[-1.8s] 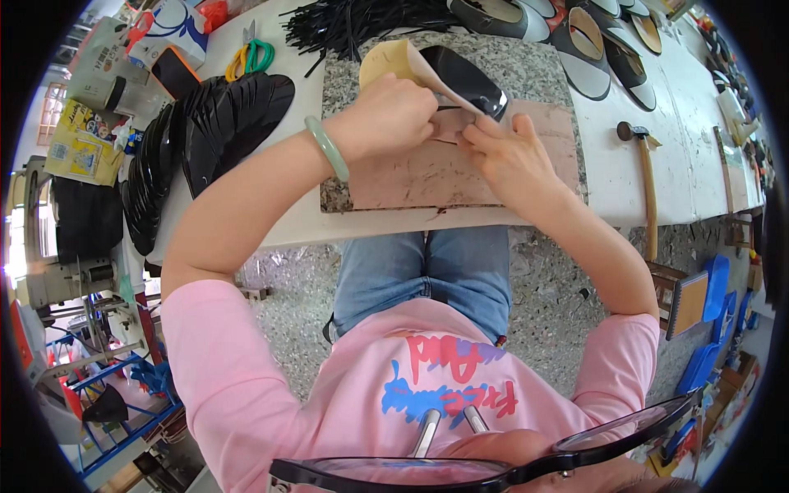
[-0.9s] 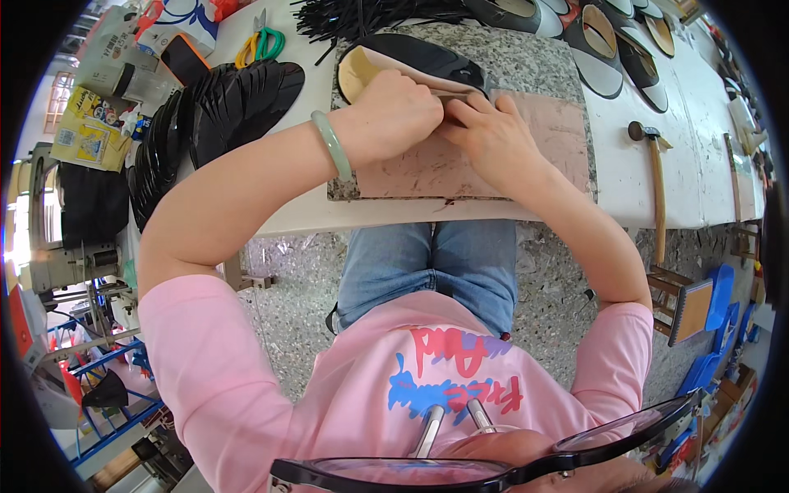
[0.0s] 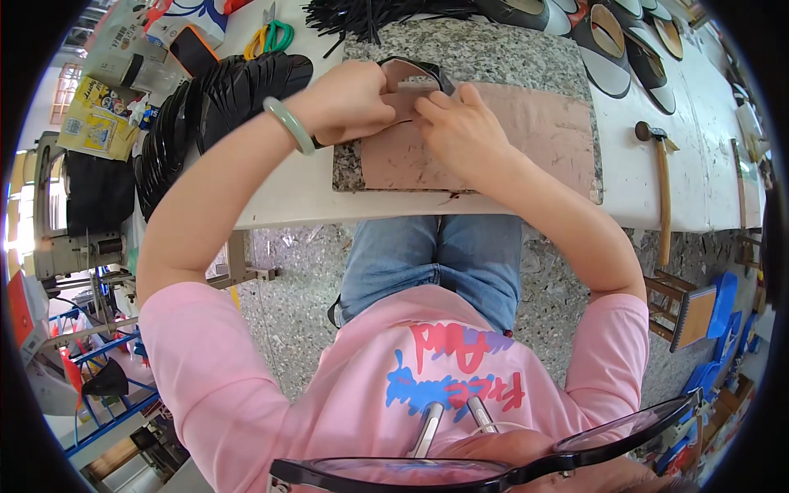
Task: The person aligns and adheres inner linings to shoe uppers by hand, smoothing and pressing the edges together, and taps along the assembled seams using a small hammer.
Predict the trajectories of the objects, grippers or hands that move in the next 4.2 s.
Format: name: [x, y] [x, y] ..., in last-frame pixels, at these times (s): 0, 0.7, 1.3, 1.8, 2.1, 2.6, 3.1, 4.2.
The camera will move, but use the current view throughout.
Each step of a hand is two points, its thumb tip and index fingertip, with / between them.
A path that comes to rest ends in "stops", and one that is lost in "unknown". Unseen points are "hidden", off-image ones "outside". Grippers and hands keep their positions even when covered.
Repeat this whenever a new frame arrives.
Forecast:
black and white shoe upper with beige lining: [404, 89] [474, 106] [476, 138] [479, 141] [483, 145] [486, 149] [485, 149] [476, 151]
left hand: [382, 110]/[372, 102] [463, 121]/[452, 98] [451, 135]/[448, 130] [427, 130]/[432, 111] [478, 145]/[482, 119] [497, 133]/[479, 125] [493, 134]/[454, 123] [458, 127]/[461, 111]
right hand: [435, 136]/[433, 128] [499, 124]/[495, 114] [497, 147]/[489, 141] [519, 154]/[534, 142] [509, 154]/[530, 138] [510, 148]/[534, 150] [535, 167]/[529, 133] [492, 137]/[510, 131]

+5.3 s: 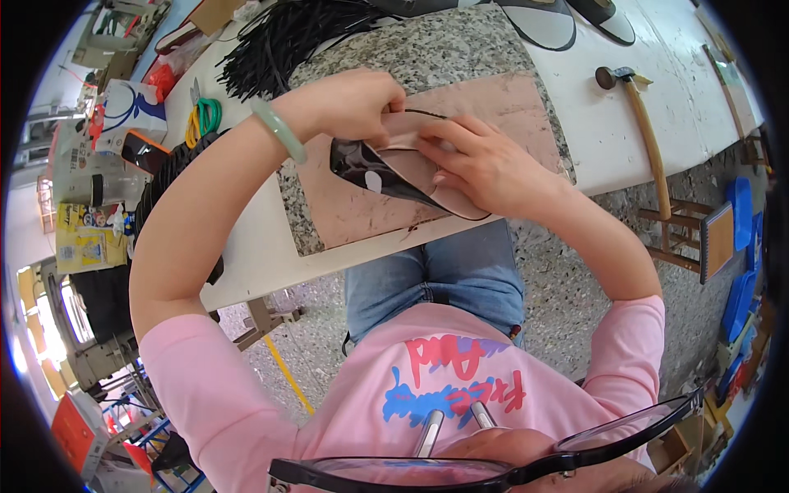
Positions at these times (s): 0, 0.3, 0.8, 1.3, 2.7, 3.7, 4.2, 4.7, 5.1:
black and white shoe upper with beige lining: [413, 166] [415, 175] [406, 166] [401, 162] [420, 109] [358, 135] [348, 145] [338, 164] [390, 145]
left hand: [384, 143]/[388, 120] [386, 141]/[390, 121] [371, 132]/[372, 117] [339, 176]/[346, 124] [342, 96]/[342, 73] [337, 162]/[348, 145] [334, 167]/[344, 159] [322, 168]/[327, 158] [312, 153]/[345, 135]
right hand: [442, 182]/[427, 148] [423, 186]/[409, 158] [407, 184]/[383, 157] [393, 169]/[364, 148] [365, 86]/[360, 80] [383, 122]/[363, 120] [366, 128]/[347, 135] [355, 123]/[350, 144] [360, 180]/[385, 166]

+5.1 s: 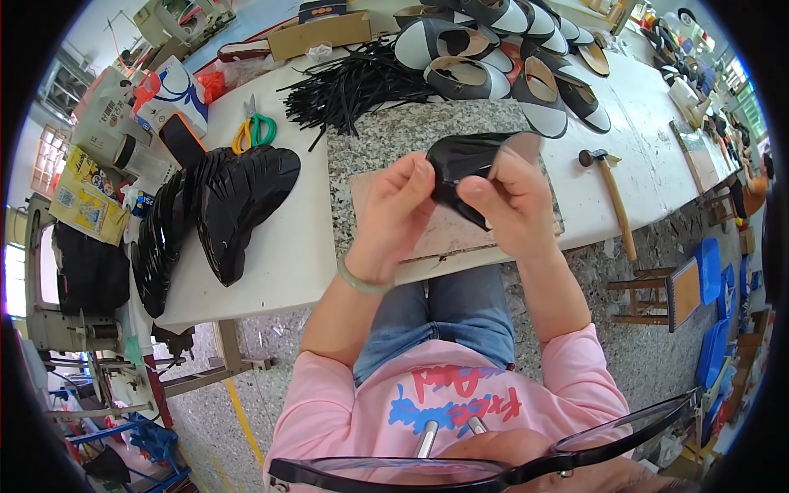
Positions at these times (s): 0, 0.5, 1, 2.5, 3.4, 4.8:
black and white shoe upper with beige lining: [475, 170] [452, 205] [460, 182] [468, 183] [335, 231] [247, 301]
wooden-handled hammer: [611, 191] [611, 191] [611, 191] [507, 197] [401, 219] [437, 172]
left hand: [415, 166]/[438, 162] [398, 200]/[401, 174] [417, 163]/[412, 156] [437, 175]/[445, 160] [347, 264]/[335, 245] [186, 334]/[208, 301]
right hand: [460, 184]/[466, 184] [414, 257]/[403, 204] [594, 159]/[594, 150] [498, 214]/[488, 183] [421, 234]/[394, 214] [497, 180]/[504, 147]

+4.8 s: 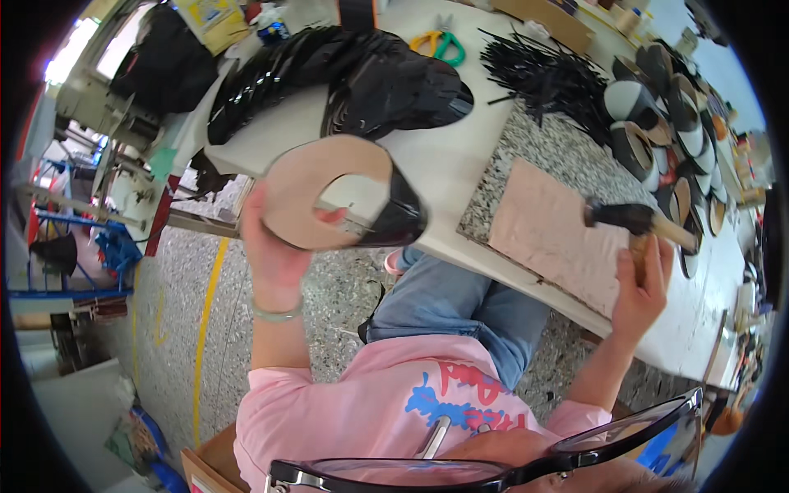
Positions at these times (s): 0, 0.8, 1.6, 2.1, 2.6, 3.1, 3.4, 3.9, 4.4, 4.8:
wooden-handled hammer: [639, 234] [670, 298] [674, 315] stops
black and white shoe upper with tan-backed lining: [678, 207] [678, 207] [604, 243] [592, 259] [594, 252] [611, 204] [632, 199] [596, 207] [595, 274] [579, 222]
left hand: [248, 187]/[296, 167] [305, 111]/[292, 93] [552, 203]/[563, 169] [575, 240]/[583, 216] [595, 198]/[579, 206] [577, 207]/[589, 185] [601, 188]/[613, 183] [553, 160]/[585, 170] [608, 225]/[604, 219] [546, 241]/[543, 236]
right hand: [624, 255]/[645, 236] [666, 294]/[669, 295] [647, 234]/[630, 214] [577, 245]/[574, 226] [567, 240]/[565, 234] [649, 243]/[641, 217] [661, 243]/[651, 224] [604, 237]/[614, 214] [609, 276]/[611, 254] [573, 262]/[573, 257]

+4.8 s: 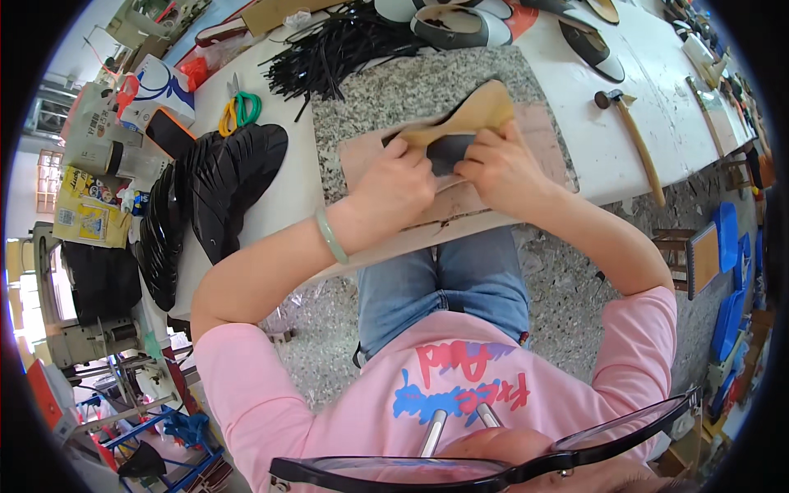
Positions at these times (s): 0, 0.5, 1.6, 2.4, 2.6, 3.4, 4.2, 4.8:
black and white shoe upper with tan-backed lining: [451, 138] [439, 126] [432, 146] [437, 106] [439, 107] [420, 104] [376, 120] [365, 131]
left hand: [423, 187]/[416, 185] [423, 169]/[406, 162] [434, 135]/[447, 130] [428, 149]/[423, 145] [430, 149]/[423, 146] [406, 145]/[398, 140] [383, 159]/[381, 153] [357, 151]/[343, 143]
right hand: [469, 180]/[467, 174] [450, 165]/[460, 149] [504, 160]/[517, 140] [490, 182]/[488, 177] [486, 173]/[481, 169] [459, 159]/[438, 152] [431, 167]/[425, 164] [399, 167]/[400, 164]

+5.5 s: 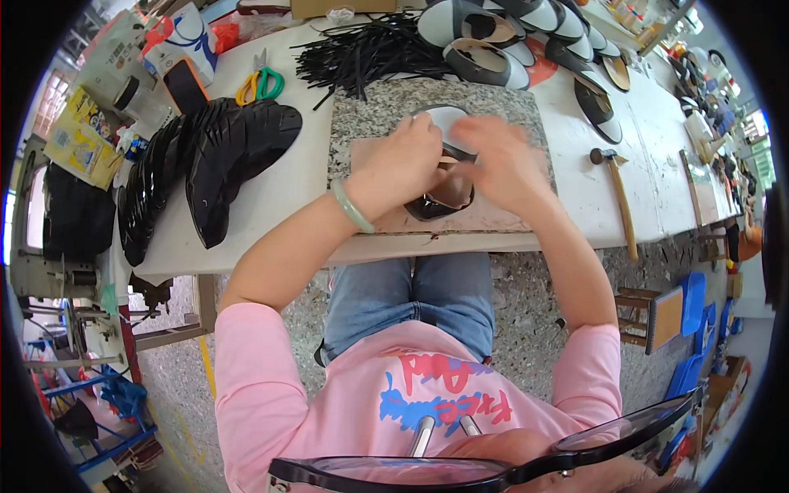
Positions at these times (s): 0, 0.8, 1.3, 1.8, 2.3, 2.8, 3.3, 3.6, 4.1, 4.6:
black and white shoe upper with tan-backed lining: [440, 163] [438, 185] [446, 194] [439, 197] stops
left hand: [446, 170]/[432, 152] [407, 178]/[415, 142] [434, 192]/[442, 146] [442, 183]/[429, 170] [437, 178]/[418, 163] [429, 187]/[410, 171] [426, 187]/[430, 174] [431, 186]/[419, 174] [426, 177]/[414, 166] [417, 183]/[418, 169]
right hand: [464, 160]/[462, 131] [469, 190]/[484, 183] [464, 197]/[479, 182] [464, 185]/[479, 180] [493, 176]/[498, 144] [458, 170]/[447, 138] [458, 193]/[466, 175] [454, 178]/[462, 172] [455, 174]/[461, 154] [464, 211]/[450, 187]

